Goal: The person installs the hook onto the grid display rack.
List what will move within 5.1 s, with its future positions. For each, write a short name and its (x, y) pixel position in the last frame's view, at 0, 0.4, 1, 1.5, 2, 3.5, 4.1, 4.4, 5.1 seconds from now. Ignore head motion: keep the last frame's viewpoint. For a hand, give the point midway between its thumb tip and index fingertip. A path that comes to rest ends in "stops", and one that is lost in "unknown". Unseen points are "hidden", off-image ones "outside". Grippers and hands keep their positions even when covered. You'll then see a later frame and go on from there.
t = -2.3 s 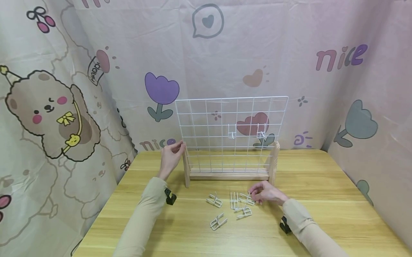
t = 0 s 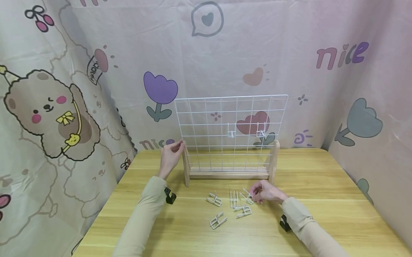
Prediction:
white metal hook: (248, 196) (248, 195) (248, 193) (248, 192) (247, 191) (246, 185) (243, 177) (242, 173) (236, 165)
right hand: (249, 201) (249, 201) (249, 201) (249, 200) (249, 200) (246, 192) (244, 184) (241, 180) (235, 172)

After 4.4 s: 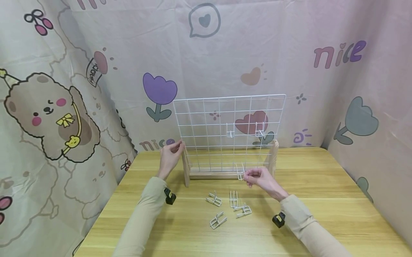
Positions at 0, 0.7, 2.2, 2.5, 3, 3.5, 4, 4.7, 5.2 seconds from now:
white metal hook: (241, 173) (235, 165) (217, 146) (214, 143) (208, 139) (202, 135) (199, 131) stops
right hand: (241, 180) (234, 171) (215, 153) (213, 150) (207, 147) (200, 143) (197, 138) stops

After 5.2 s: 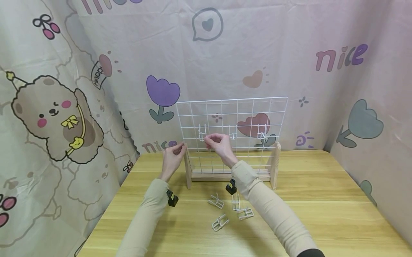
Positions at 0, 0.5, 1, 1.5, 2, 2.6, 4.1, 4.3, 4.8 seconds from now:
right hand: (200, 140) (201, 141) (202, 142) (202, 143) (204, 147) (207, 153) (233, 183) (236, 188) (245, 198)

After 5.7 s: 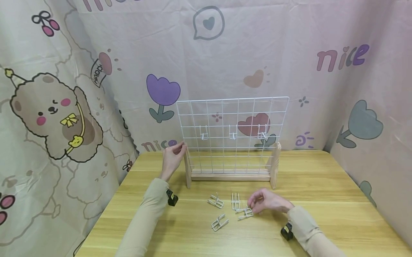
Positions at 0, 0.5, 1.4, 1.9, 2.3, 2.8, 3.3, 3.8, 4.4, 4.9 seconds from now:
white metal hook: (245, 213) (245, 214) (245, 214) (245, 213) (245, 214) (246, 214) (245, 213) (245, 212) (245, 209) (246, 204)

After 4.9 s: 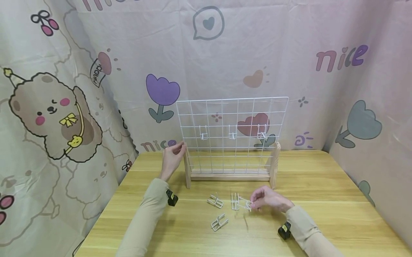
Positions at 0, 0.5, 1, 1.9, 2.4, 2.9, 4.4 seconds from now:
white metal hook: (245, 204) (246, 198) (248, 191) (250, 180) (250, 173) (250, 166) (246, 155)
right hand: (248, 209) (247, 204) (248, 198) (250, 187) (250, 180) (249, 174) (245, 162)

